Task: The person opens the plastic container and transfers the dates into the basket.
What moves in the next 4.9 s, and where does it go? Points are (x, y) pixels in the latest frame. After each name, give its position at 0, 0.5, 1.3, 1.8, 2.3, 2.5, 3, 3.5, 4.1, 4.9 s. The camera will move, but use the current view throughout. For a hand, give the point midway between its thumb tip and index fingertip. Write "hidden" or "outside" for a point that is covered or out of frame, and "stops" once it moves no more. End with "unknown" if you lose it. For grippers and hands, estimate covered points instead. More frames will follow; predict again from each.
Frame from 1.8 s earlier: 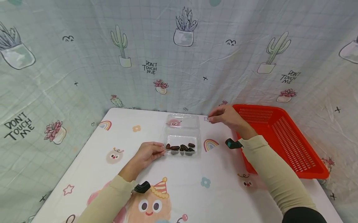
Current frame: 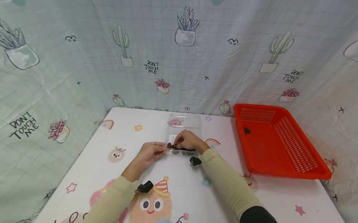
dark brown date: (175, 147) (175, 140) (194, 126) (209, 118) (221, 115) (224, 115) (234, 114) (244, 115) (250, 116) (254, 118)
right hand: (175, 147) (176, 140) (195, 126) (209, 118) (222, 115) (226, 114) (236, 114) (244, 115) (252, 116) (255, 119)

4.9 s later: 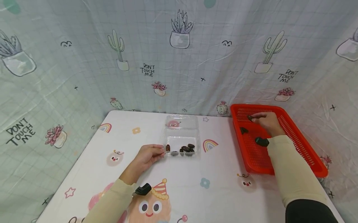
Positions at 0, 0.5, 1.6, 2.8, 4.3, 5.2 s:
dark brown date: (250, 118) (250, 121) (251, 125) (252, 130) stops
right hand: (252, 118) (253, 122) (253, 126) (245, 118) (172, 151) (173, 148)

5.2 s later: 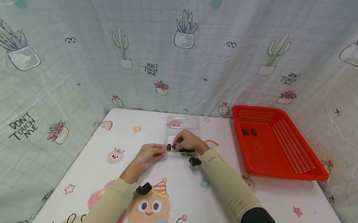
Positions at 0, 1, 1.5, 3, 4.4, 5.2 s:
dark brown date: (174, 147) (187, 132) (202, 126) (244, 118) (256, 124) (255, 128)
right hand: (174, 148) (188, 133) (201, 126) (243, 118) (256, 125) (255, 128)

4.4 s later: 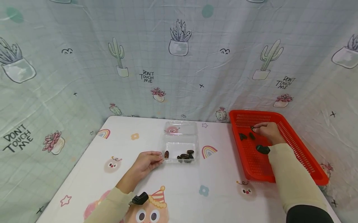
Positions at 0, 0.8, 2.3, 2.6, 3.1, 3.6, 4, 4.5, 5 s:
dark brown date: (253, 128) (253, 131) hidden (252, 135) stops
right hand: (254, 129) (253, 132) (208, 121) (191, 132) (171, 146) (166, 154) (167, 156) (167, 156) (169, 151)

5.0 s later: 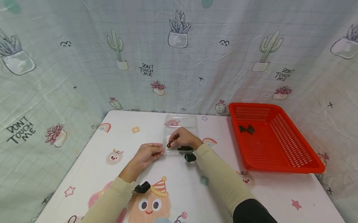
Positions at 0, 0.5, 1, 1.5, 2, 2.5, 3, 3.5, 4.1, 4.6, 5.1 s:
reddish-brown date: (169, 145) (176, 136) (191, 125) (207, 118) (225, 115) (240, 114) (249, 115) (255, 115) (259, 119) (260, 121) (258, 124)
right hand: (169, 144) (176, 135) (192, 124) (208, 117) (226, 114) (242, 113) (250, 114) (257, 115) (262, 118) (260, 121) (259, 124)

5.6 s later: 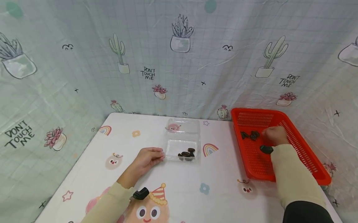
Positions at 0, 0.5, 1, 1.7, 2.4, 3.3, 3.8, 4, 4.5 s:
dark brown date: (181, 156) (181, 156) (181, 156) (181, 156) (179, 155) (176, 151) (176, 141) (182, 136) (202, 124)
right hand: (262, 133) (235, 116) (202, 126) (176, 152) (177, 155) (174, 150) (176, 140) (182, 135) (202, 123)

